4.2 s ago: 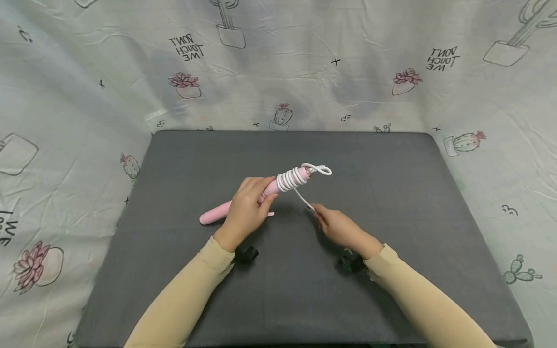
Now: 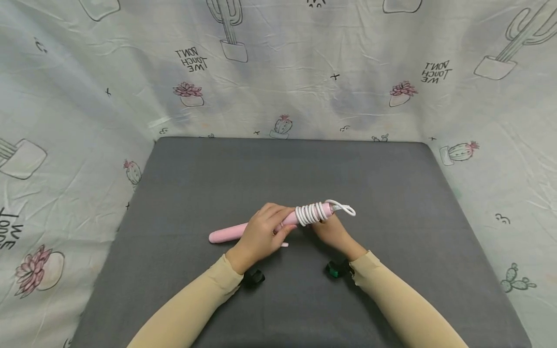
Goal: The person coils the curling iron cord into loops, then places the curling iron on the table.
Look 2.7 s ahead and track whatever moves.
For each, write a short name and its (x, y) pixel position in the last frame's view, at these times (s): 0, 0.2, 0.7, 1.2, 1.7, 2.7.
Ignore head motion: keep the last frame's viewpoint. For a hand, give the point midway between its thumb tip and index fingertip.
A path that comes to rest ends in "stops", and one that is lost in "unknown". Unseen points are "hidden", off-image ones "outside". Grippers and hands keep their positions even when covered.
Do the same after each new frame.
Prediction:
pink curling iron with white cord: (272, 222) (268, 220) (257, 215) (260, 224) (272, 241) hidden
left hand: (293, 221) (289, 214) (280, 204) (285, 219) (295, 247) unknown
right hand: (305, 222) (302, 224) (301, 238) (297, 247) (303, 234) unknown

